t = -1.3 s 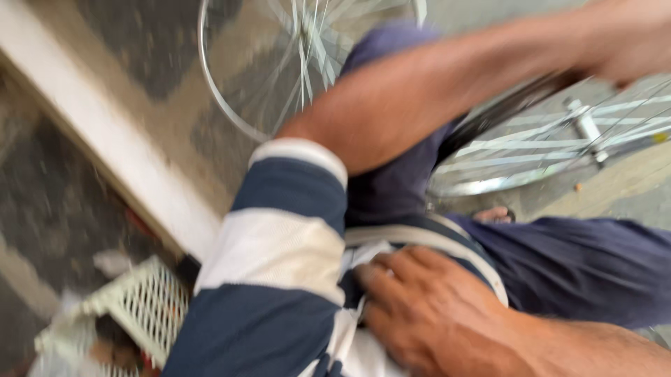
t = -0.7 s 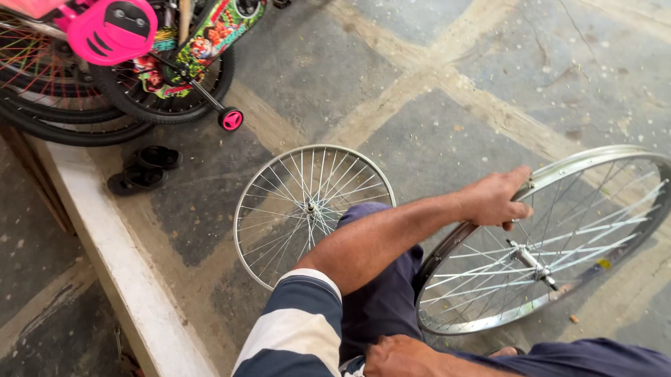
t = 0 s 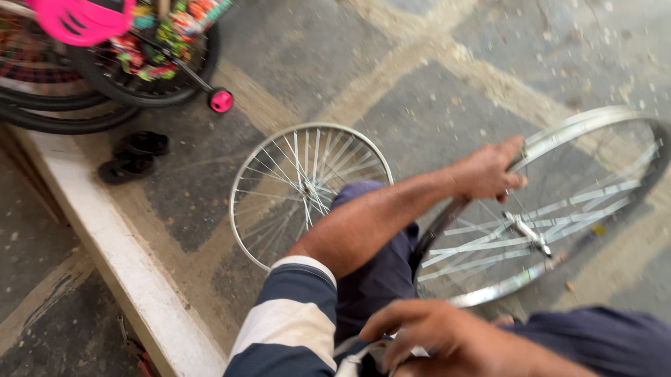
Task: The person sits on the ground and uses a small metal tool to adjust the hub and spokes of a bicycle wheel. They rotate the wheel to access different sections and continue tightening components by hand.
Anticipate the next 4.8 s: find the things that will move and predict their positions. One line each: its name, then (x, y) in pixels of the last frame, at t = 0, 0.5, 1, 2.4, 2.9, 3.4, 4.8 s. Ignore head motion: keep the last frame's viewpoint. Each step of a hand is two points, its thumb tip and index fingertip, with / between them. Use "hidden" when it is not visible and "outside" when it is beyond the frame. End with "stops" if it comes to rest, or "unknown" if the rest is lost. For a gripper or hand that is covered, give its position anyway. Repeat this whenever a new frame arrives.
silver spoked bicycle wheel with yellow sticker: (529, 228) (530, 229) (527, 231) (511, 216) (520, 213) (541, 221) (539, 228)
left hand: (527, 179)/(516, 162) (524, 178)/(525, 152) (522, 178)/(526, 137) (520, 182)/(515, 167) (524, 179)/(512, 158) (527, 176)/(514, 157) (528, 167)/(540, 129)
right hand: (409, 361)/(403, 358) (481, 247)/(449, 231) (449, 257)/(438, 241) outside (443, 309)/(408, 252) unknown

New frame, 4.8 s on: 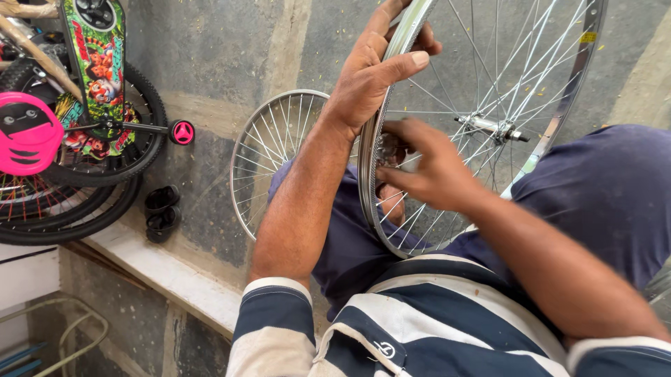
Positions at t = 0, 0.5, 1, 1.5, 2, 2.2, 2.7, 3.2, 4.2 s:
silver spoked bicycle wheel with yellow sticker: (486, 124) (487, 129) (487, 131) (486, 132) (486, 131) (485, 130) (478, 132) (474, 130) (507, 97)
small metal spoke wrench: (390, 145) (388, 151) (390, 147) (394, 154) (391, 150) (387, 153) (393, 155) (388, 157) outside
left hand: (423, 66)/outside (419, 64)/(413, 0) (423, 66)/(420, 1) (421, 67)/(417, 6) (426, 64)/(427, 18) (424, 63)/(426, 24) (423, 63)/(428, 37) (421, 61)/(425, 30) (472, 183)/(470, 101)
right hand: (385, 170)/(389, 138) (385, 167)/(387, 144) (384, 165)/(397, 145) (383, 165)/(392, 147) (381, 159)/(393, 134) (378, 167)/(376, 144) (381, 159)/(393, 139) (382, 170)/(388, 149) outside

